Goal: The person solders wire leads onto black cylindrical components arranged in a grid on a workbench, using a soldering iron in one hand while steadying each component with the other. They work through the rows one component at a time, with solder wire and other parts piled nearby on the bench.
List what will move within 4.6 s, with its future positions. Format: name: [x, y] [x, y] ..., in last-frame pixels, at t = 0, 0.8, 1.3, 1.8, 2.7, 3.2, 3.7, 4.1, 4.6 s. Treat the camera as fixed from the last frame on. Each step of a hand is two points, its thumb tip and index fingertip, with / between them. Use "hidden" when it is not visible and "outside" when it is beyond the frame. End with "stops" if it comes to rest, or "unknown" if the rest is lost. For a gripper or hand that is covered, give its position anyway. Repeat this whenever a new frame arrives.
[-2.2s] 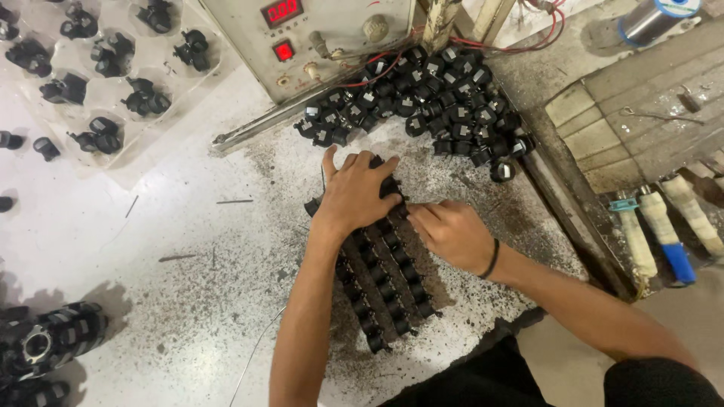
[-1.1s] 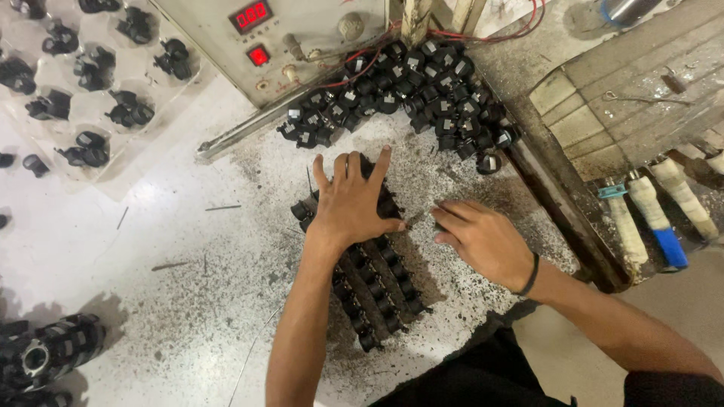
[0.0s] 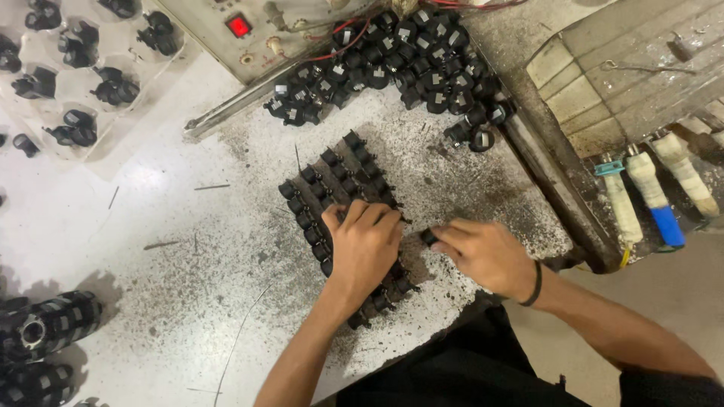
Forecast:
black cylindrical component: [429, 237] [422, 250] hidden hidden [425, 253] stops
black cylindrical component: [481, 140] [481, 140] [466, 239] [431, 270] stops
black cylindrical component: hidden hidden hidden hidden hidden [417, 122] [395, 142] hidden hidden
black cylindrical component: hidden hidden hidden hidden hidden hidden hidden [421, 134] [404, 158]
left hand: [398, 225]/[396, 218] [410, 238]/[409, 234] [415, 259]/[417, 251] [416, 256]/[418, 252] [383, 181]/[383, 171] [377, 117]/[381, 95] [390, 129]/[399, 115] [386, 125]/[391, 96] [395, 149]/[401, 124]
right hand: [434, 249]/[434, 232] [425, 258]/[434, 250] [451, 248]/[457, 224] [433, 276]/[444, 273] [389, 135]/[393, 126] [413, 122]/[411, 114] [397, 149]/[404, 148] [404, 153]/[406, 128] [412, 166]/[425, 167]

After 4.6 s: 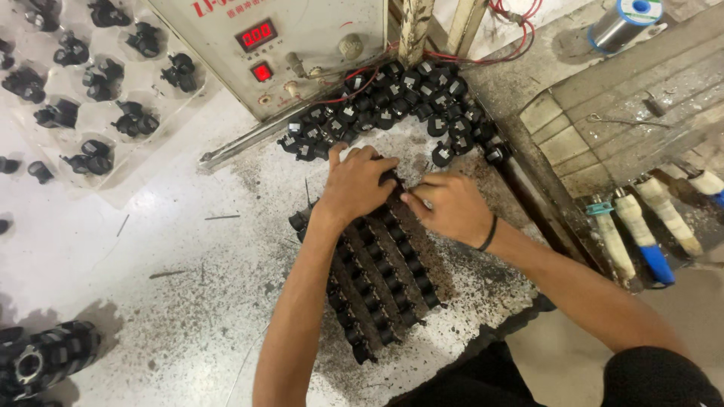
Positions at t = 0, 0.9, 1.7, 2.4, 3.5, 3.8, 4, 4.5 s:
black cylindrical component: hidden [456, 162] hidden hidden [403, 205] stops
black cylindrical component: hidden hidden [435, 167] hidden [412, 219] stops
black cylindrical component: hidden hidden hidden hidden [480, 229] [443, 264] [438, 268] hidden
black cylindrical component: hidden hidden hidden hidden [479, 134] [479, 134] [477, 136] [452, 290]
left hand: [394, 183]/[399, 160] [403, 205]/[401, 156] [409, 212]/[396, 152] [411, 233]/[417, 225] [429, 261]/[429, 254] [428, 259]/[430, 256] [426, 257]/[429, 255] [439, 274]/[442, 269]
right hand: [409, 199]/[421, 201] [461, 173]/[453, 163] [440, 177]/[438, 162] [441, 193]/[448, 192] [470, 236]/[483, 223] [441, 280]/[456, 270] [463, 141]/[486, 119] [465, 307]/[465, 297]

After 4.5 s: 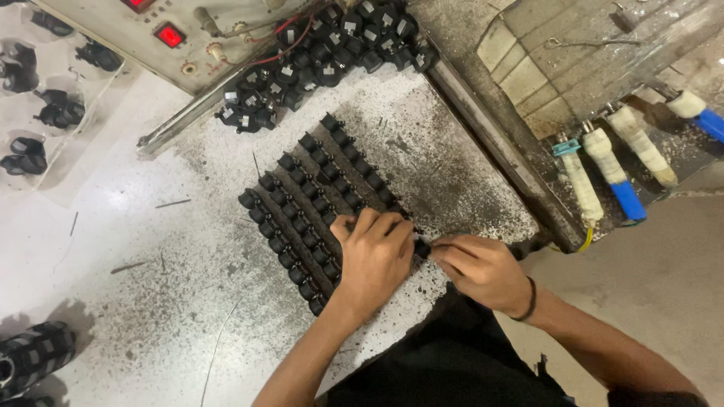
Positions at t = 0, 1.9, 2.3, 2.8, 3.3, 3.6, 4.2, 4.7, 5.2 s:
soldering iron with blue and cream handle: [606, 162] [606, 162] [606, 162] [606, 162] [606, 162] [606, 162] [534, 266] [567, 257] [579, 294]
length of thin solder wire: hidden outside [428, 351] [478, 354] [508, 355] [513, 338] [554, 284] [453, 287] [430, 252]
left hand: [407, 235]/[409, 229] outside [429, 346]/[443, 348] [502, 363]/[506, 375] [491, 368]/[498, 374] [494, 346]/[506, 352] [539, 286]/[550, 278] [430, 283]/[447, 259] [420, 277]/[421, 253]
right hand: [437, 264]/[436, 254] [426, 335]/[407, 333] outside outside [630, 243]/[619, 235] [624, 149]/[649, 133] [543, 290]/[566, 271] [581, 267]/[550, 235] [574, 302]/[566, 271]

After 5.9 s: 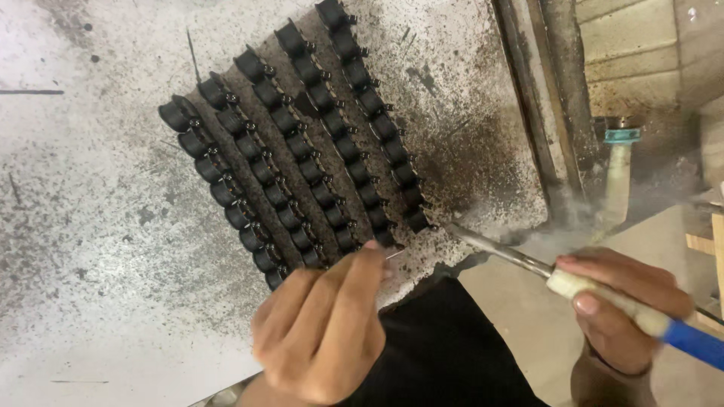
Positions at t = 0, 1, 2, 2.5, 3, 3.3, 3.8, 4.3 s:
soldering iron with blue and cream handle: [600, 296] [580, 310] [549, 301] [578, 252] [569, 253] [571, 220] [534, 240] [576, 217]
length of thin solder wire: [391, 256] [429, 232] [427, 209] [415, 187] [411, 188] [402, 155] [408, 164] [406, 175]
left hand: [381, 252]/[385, 222] [414, 262]/[420, 232] [407, 254]/[421, 213] [388, 223]/[403, 187] [392, 226]/[406, 191] [372, 186]/[391, 140] [387, 203]/[397, 167] [385, 207]/[402, 178]
right hand: [574, 293]/[566, 258] [560, 307]/[559, 271] [530, 296]/[533, 260] [569, 255]/[558, 219] [547, 253]/[534, 220] [565, 225]/[547, 198] [511, 236]/[514, 207] [544, 213]/[530, 181]

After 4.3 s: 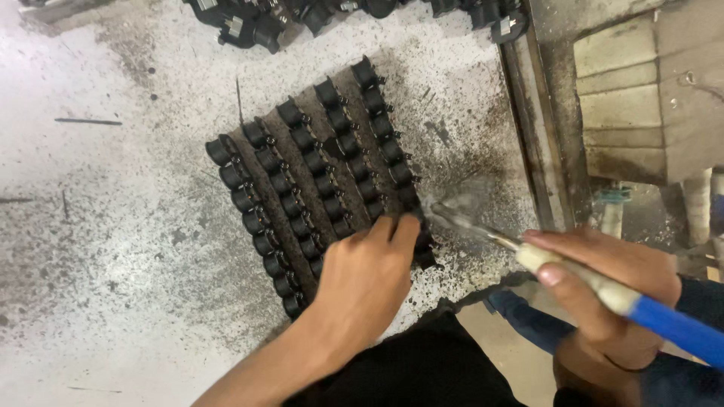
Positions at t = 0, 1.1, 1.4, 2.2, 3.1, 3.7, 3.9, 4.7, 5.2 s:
soldering iron with blue and cream handle: [571, 276] [560, 220] [554, 217] [533, 217] [534, 210] [531, 208] [554, 210] [542, 186] [531, 182]
length of thin solder wire: [421, 219] [388, 172] [401, 161] [398, 159] [394, 158] [401, 159] [392, 151] [308, 307] [330, 295]
left hand: [400, 246]/[417, 222] [370, 190]/[380, 164] [375, 185]/[390, 159] [379, 185]/[386, 168] [377, 180]/[382, 168] [386, 179]/[390, 168] [379, 165]/[381, 157] [372, 153]/[382, 138] [379, 173]/[384, 146]
right hand: [543, 264]/[532, 233] [554, 211]/[538, 191] [542, 207]/[530, 184] [500, 209]/[500, 175] [502, 202]/[500, 168] [499, 202]/[497, 168] [528, 201]/[520, 173] [518, 175]/[515, 155] [504, 173]/[510, 145]

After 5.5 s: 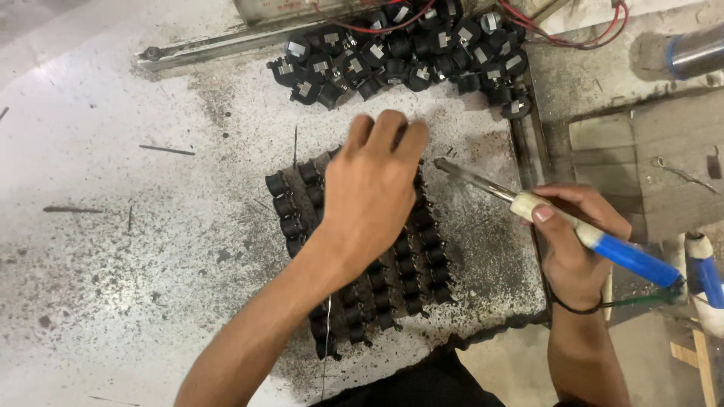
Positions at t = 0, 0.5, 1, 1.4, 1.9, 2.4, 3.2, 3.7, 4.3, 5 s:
soldering iron with blue and cream handle: [554, 218] [551, 212] [528, 196] [543, 175] [532, 173] [526, 171] [515, 194] [499, 182] [512, 212] [495, 206]
length of thin solder wire: [329, 308] [334, 305] [353, 297] [323, 280] [339, 281] [324, 280] [313, 291] [326, 297] [319, 321] [326, 326]
left hand: [391, 156]/[408, 144] [393, 172]/[401, 168] [403, 177]/[411, 159] [380, 125]/[399, 106] [396, 157]/[403, 147] [405, 110]/[396, 102] [347, 152]/[357, 137] [367, 167]/[373, 154] [357, 186]/[367, 166] [372, 181]/[382, 167]
right hand: [540, 203]/[538, 193] [531, 198]/[533, 187] [511, 191]/[518, 172] [525, 164]/[527, 149] [509, 163]/[515, 146] [507, 162]/[514, 145] [496, 183]/[499, 166] [477, 173]/[481, 156] [496, 200]/[499, 184] [480, 198]/[487, 179]

